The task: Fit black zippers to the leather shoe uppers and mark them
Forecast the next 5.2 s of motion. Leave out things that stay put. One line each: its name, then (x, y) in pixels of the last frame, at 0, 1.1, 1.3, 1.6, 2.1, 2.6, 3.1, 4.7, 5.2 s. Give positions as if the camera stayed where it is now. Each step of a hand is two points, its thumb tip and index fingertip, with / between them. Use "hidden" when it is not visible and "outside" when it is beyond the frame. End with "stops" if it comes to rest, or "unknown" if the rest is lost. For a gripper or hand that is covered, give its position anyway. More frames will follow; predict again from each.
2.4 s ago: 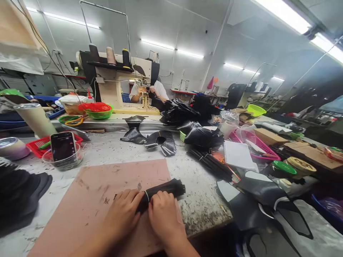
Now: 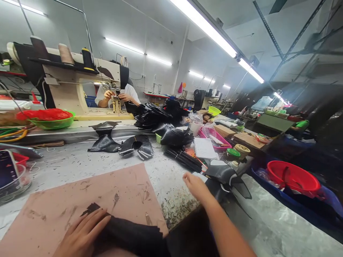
bundle of black zippers: (126, 231) (165, 170) (161, 168) (160, 170) (158, 174) (162, 175) (164, 171) (172, 175) (172, 175)
black zipper strip: hidden hidden hidden hidden hidden hidden hidden (141, 205) (124, 227)
black zipper strip: hidden hidden hidden hidden hidden hidden hidden (140, 212) (121, 237)
left hand: (87, 232)/(111, 217) (151, 191)/(153, 183) (157, 181)/(158, 173) (158, 177)/(157, 172) (159, 183)/(157, 178) (161, 183)/(161, 174) (160, 179)/(161, 169) (147, 197)/(149, 198) unknown
right hand: (185, 178)/(182, 179) (163, 169)/(162, 167) (161, 168)/(161, 166) (162, 169)/(160, 169) (162, 171)/(161, 176) (164, 170)/(163, 170) (168, 170)/(165, 159) (153, 199)/(147, 197) unknown

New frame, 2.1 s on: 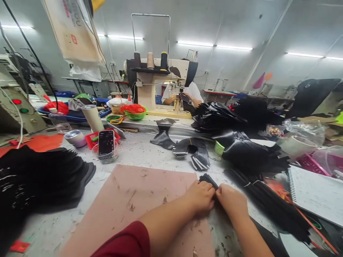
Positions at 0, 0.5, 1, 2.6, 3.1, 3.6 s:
bundle of black zippers: (215, 189) (221, 194) (225, 190) (240, 206) stops
black zipper strip: hidden hidden hidden (196, 228) (171, 237) (148, 246)
black zipper strip: hidden hidden hidden (194, 239) (169, 248) outside
left hand: (216, 204)/(213, 194) (219, 206)/(220, 192) (219, 198)/(222, 185) (207, 227)/(207, 226) unknown
right hand: (222, 190)/(220, 194) (225, 188)/(223, 188) (232, 193)/(230, 175) (213, 231)/(205, 224) unknown

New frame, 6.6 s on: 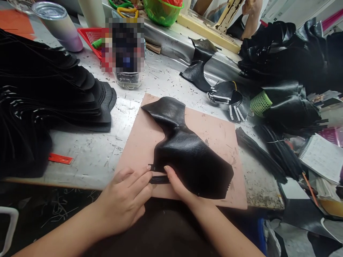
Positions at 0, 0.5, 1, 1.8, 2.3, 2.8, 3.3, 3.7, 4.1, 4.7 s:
black leather shoe upper: (185, 148) (184, 143) (182, 143) (183, 143) (182, 141) (179, 140) (179, 140) (178, 139) (178, 139) (185, 137)
black zipper strip: (153, 168) (153, 168) (153, 168) hidden hidden (190, 174) (193, 175) (202, 176) (185, 160) (185, 160)
black zipper strip: (160, 180) (172, 192) (174, 190) (182, 180) (186, 180) (188, 179) (190, 179) (178, 178) (178, 177) (180, 171)
left hand: (142, 194)/(152, 189) (156, 195)/(158, 182) (169, 191)/(166, 170) (179, 198)/(176, 170) (183, 196)/(180, 172) (180, 194)/(181, 172) (184, 200)/(187, 172) (190, 202)/(192, 174) (190, 201)/(197, 174) (195, 199)/(199, 175)
right hand: (166, 169)/(168, 158) (182, 169)/(186, 157) (182, 170)/(179, 165) (197, 173)/(196, 159) (198, 170)/(197, 157) (198, 165)/(195, 155) (198, 168)/(198, 156) (207, 165)/(215, 176) (206, 166)/(213, 175) (209, 170)/(207, 173)

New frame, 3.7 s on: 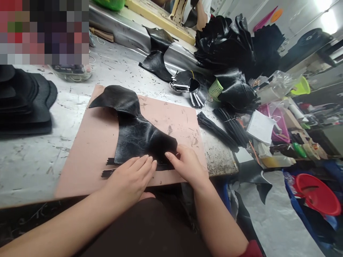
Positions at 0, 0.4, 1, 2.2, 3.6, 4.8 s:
black leather shoe upper: (138, 133) (138, 133) (143, 129) (153, 128) (151, 134) (152, 134)
black zipper strip: (161, 163) (143, 151) stops
black zipper strip: (142, 171) (143, 170) (145, 164) (147, 157) (159, 168) (160, 170)
left hand: (156, 191)/(156, 164) (157, 189)/(161, 163) (161, 186)/(163, 163) (170, 181)/(172, 162) (160, 174)/(165, 166) (166, 171)/(167, 172)
right hand: (168, 152)/(175, 161) (168, 153)/(175, 160) (170, 157)/(170, 159) (175, 154)/(184, 160) unknown

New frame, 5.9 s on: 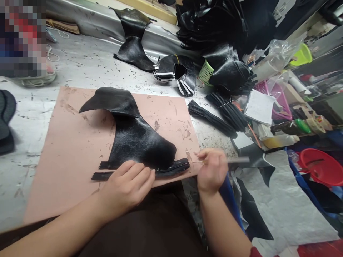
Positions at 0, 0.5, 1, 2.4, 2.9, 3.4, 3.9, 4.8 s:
black leather shoe upper: (134, 137) (134, 131) (134, 131) (104, 238) (160, 242) (176, 217) (181, 216) (178, 213)
black zipper strip: (142, 168) (142, 168) (142, 168) (34, 104) (119, 158) (153, 155) (161, 152) (160, 153)
silver marking pen: (230, 161) hidden hidden hidden hidden (242, 162) stops
left hand: (149, 175)/(156, 173) (113, 172)/(125, 156) (108, 203)/(120, 184) (37, 112)/(33, 104) (98, 186)/(92, 168) (146, 186)/(137, 171) (156, 190)/(154, 175) (155, 187)/(150, 178)
right hand: (211, 151)/(202, 158) (132, 178)/(130, 171) unknown

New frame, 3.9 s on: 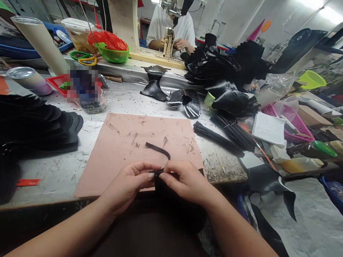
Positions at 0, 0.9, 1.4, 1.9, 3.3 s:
black leather shoe upper: (180, 209) (178, 208) (174, 206) stops
black zipper strip: (167, 156) (167, 157) (166, 160) (168, 162) (170, 166)
left hand: (160, 173)/(160, 168) (160, 175)/(158, 171) (162, 181)/(162, 179) (159, 184)/(161, 186) (163, 189)/(166, 191)
right hand: (162, 175)/(167, 181) (165, 176)/(169, 181) (166, 179)/(170, 184) (172, 173)/(176, 181) (175, 182)/(174, 185)

